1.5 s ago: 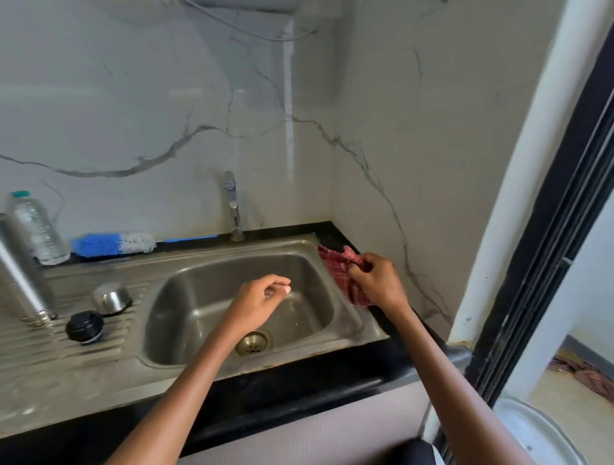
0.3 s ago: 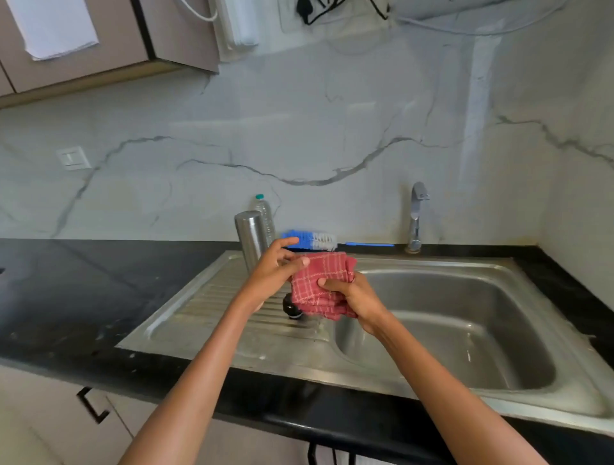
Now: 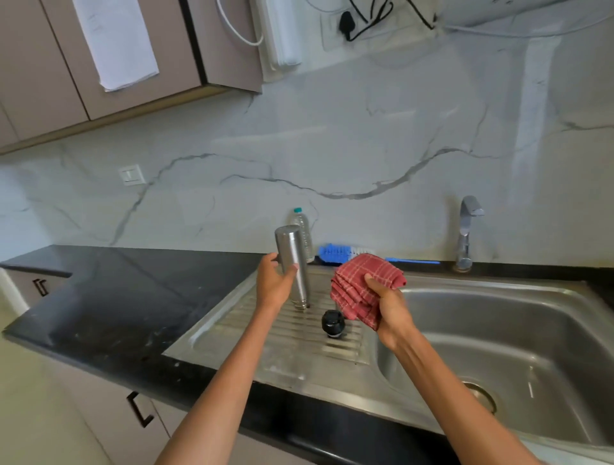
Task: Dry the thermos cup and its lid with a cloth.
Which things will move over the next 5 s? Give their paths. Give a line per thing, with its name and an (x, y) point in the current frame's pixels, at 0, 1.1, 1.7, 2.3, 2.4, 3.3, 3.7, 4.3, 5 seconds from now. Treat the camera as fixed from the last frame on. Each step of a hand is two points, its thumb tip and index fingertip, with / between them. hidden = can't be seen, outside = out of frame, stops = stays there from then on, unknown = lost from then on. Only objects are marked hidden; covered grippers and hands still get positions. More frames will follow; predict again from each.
red checked cloth: (365, 288) (388, 283) (516, 263) (507, 240) (516, 240) (531, 256) (501, 244) (511, 268) (483, 270)
steel thermos flask: (294, 266) (317, 226) (451, 289) (466, 295) (467, 295) (462, 282) (450, 285) (451, 294) (437, 289)
left hand: (295, 264)/(278, 254) (333, 245)/(313, 231) (464, 301)/(451, 297) (481, 330)/(449, 284) (475, 332)/(446, 287) (449, 284)/(450, 287) (477, 302)/(451, 271) (457, 297)/(452, 285) (443, 281)/(436, 280)
right hand: (362, 281)/(356, 278) (396, 270)/(388, 268) (507, 274)/(509, 245) (470, 263)/(476, 250) (476, 258)/(483, 248) (504, 244)/(487, 242) (473, 267)/(498, 227) (492, 258)/(473, 254) (470, 266)/(448, 266)

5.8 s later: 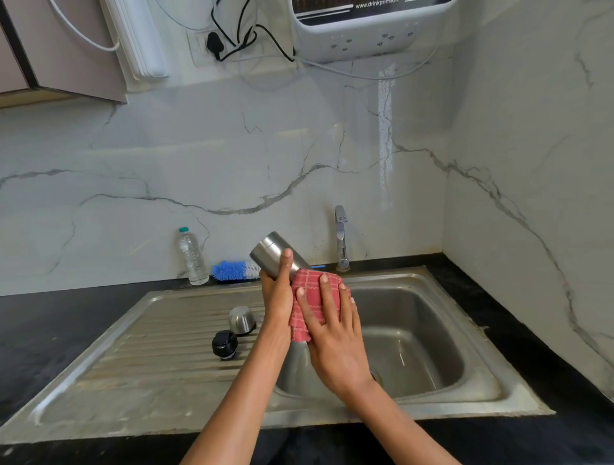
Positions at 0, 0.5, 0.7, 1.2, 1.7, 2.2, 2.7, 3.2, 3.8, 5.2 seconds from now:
red checked cloth: (315, 300) (324, 327) (316, 319) (331, 285) (323, 295) (323, 295) (317, 303) (333, 302) (312, 297) (316, 268)
steel thermos flask: (290, 268) (289, 280) (288, 275) (286, 274) (279, 278) (289, 298) (280, 298) (300, 280) (299, 291) (303, 310)
left hand: (294, 255)/(290, 262) (257, 257)/(281, 262) (258, 262)/(261, 271) (287, 267)/(256, 261) (272, 263)/(258, 263) (273, 274)/(268, 273) (260, 271)/(277, 276) (287, 263)/(289, 265) (291, 272)/(305, 277) (286, 283)/(306, 281)
right hand: (308, 330)/(307, 287) (345, 272)/(304, 295) (348, 292)/(311, 294) (314, 294)/(337, 276) (310, 313)/(320, 284) (328, 285)/(312, 297) (304, 304)/(305, 297) (309, 309)/(323, 289) (302, 300)/(311, 271) (307, 265)/(306, 249)

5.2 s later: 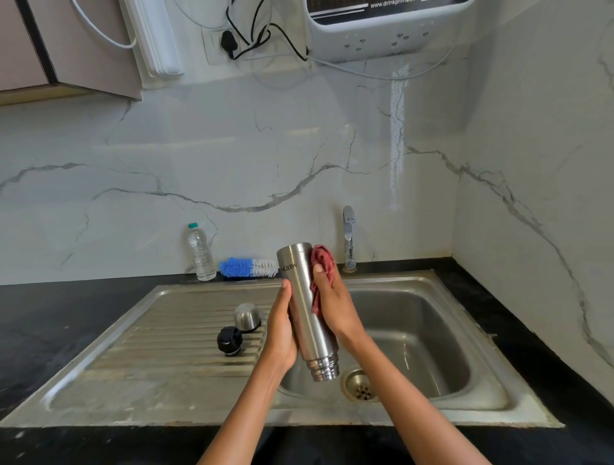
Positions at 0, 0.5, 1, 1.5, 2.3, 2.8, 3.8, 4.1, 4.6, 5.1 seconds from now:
red checked cloth: (322, 268) (332, 306) (317, 253) (327, 308) (336, 307) (325, 277) (341, 285) (331, 295) (347, 279) (314, 279)
steel thermos flask: (308, 310) (307, 311) (310, 313) (297, 299) (297, 288) (287, 289) (301, 291) (299, 291) (314, 296) (284, 302)
left hand: (292, 282)/(312, 281) (293, 277)/(301, 279) (301, 285)/(314, 282) (295, 272)/(301, 282) (295, 283)/(291, 284) (296, 288)/(283, 279) (281, 279)/(296, 290) (288, 276)/(307, 287) (297, 278)/(317, 281) (286, 293)/(275, 278)
right hand: (313, 265)/(313, 249) (315, 304)/(313, 292) (308, 262)/(317, 235) (320, 299)/(304, 305) (341, 296)/(336, 284) (320, 293)/(333, 265) (353, 268)/(321, 270) (318, 293)/(310, 288) (321, 278)/(317, 285) (298, 273)/(287, 273)

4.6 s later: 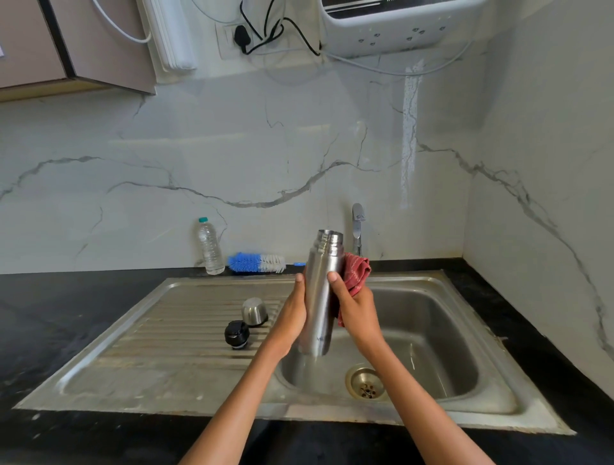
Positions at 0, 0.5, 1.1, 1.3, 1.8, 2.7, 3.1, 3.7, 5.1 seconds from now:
red checked cloth: (355, 276) (322, 275) (255, 320) (260, 324) (265, 327) (303, 321) (315, 308) (320, 293) (335, 293)
steel thermos flask: (321, 292) (292, 297) (171, 293) (177, 303) (182, 304) stops
black thermos stopper: (237, 335) (237, 335) (237, 335) (237, 335) (237, 335) (239, 331) (256, 305) (305, 291) (314, 294)
left hand: (305, 274)/(325, 278) (293, 289)/(283, 273) (183, 294)/(158, 280) (189, 301)/(163, 287) (197, 302)/(168, 288) (252, 332)/(229, 329) (272, 311)/(253, 296) (307, 285)/(311, 289) (317, 293)/(305, 282)
right hand: (329, 275)/(324, 281) (306, 269)/(295, 269) (257, 299)/(249, 303) (261, 301)/(254, 306) (268, 302)/(259, 308) (298, 301)/(296, 307) (314, 291)/(309, 293) (319, 306)/(315, 278) (326, 297)/(321, 276)

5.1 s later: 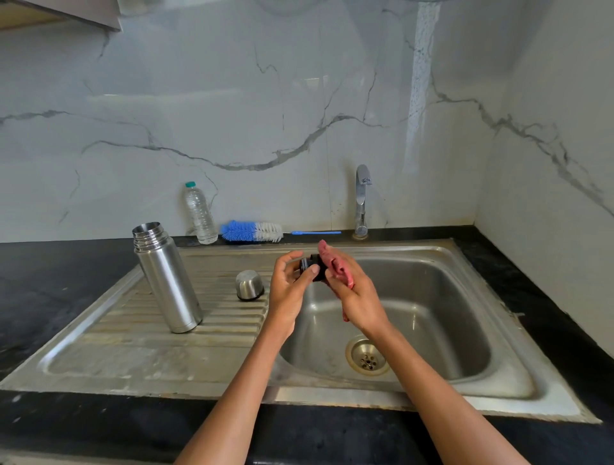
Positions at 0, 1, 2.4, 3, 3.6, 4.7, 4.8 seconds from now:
red checked cloth: (337, 268) (337, 282) (320, 277) (310, 282) (335, 289) (326, 287) (326, 287)
black thermos stopper: (314, 268) (317, 264) (302, 274) (292, 267) (311, 267) (297, 267) (297, 266)
left hand: (316, 268)/(303, 255) (318, 267)/(307, 249) (306, 267)/(304, 253) (289, 263)/(290, 256) (304, 265)/(310, 258) (288, 262)/(300, 266) (289, 263)/(299, 267)
right hand: (327, 273)/(321, 249) (344, 265)/(330, 263) (333, 291)/(316, 255) (319, 297)/(303, 262) (333, 276)/(323, 264) (324, 282)/(314, 259) (325, 285)/(315, 256)

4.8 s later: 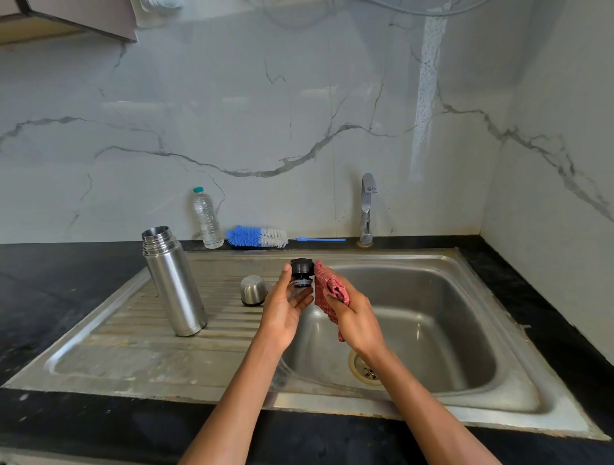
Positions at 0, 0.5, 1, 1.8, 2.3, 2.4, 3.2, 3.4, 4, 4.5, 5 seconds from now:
red checked cloth: (330, 293) (334, 294) (342, 294) (331, 285) (342, 295) (345, 296) (303, 315) (306, 317) (317, 314) (326, 312) (360, 292)
black thermos stopper: (302, 272) (310, 281) (318, 276) (315, 292) (322, 284) (327, 287) (248, 313) (246, 316) (244, 321) stops
steel thermos cup lid: (253, 290) (253, 290) (253, 290) (253, 290) (253, 290) (253, 290) (253, 290) (253, 290) (253, 290) (260, 279) (317, 255)
left hand: (294, 269)/(303, 273) (312, 275)/(312, 274) (322, 287)/(307, 270) (314, 281)/(314, 277) (318, 281)/(318, 280) (323, 283)/(321, 280) (257, 326)/(249, 296) (255, 329)/(246, 297) (258, 286)/(243, 270) (265, 283)/(254, 271) (328, 261)/(314, 249)
right hand: (329, 291)/(320, 263) (332, 287)/(325, 262) (341, 282)/(331, 267) (333, 296)/(319, 266) (340, 282)/(331, 266) (344, 283)/(332, 269) (303, 298)/(296, 299) (306, 301)/(300, 302) (318, 297)/(312, 298) (324, 295)/(320, 299) (364, 275)/(358, 272)

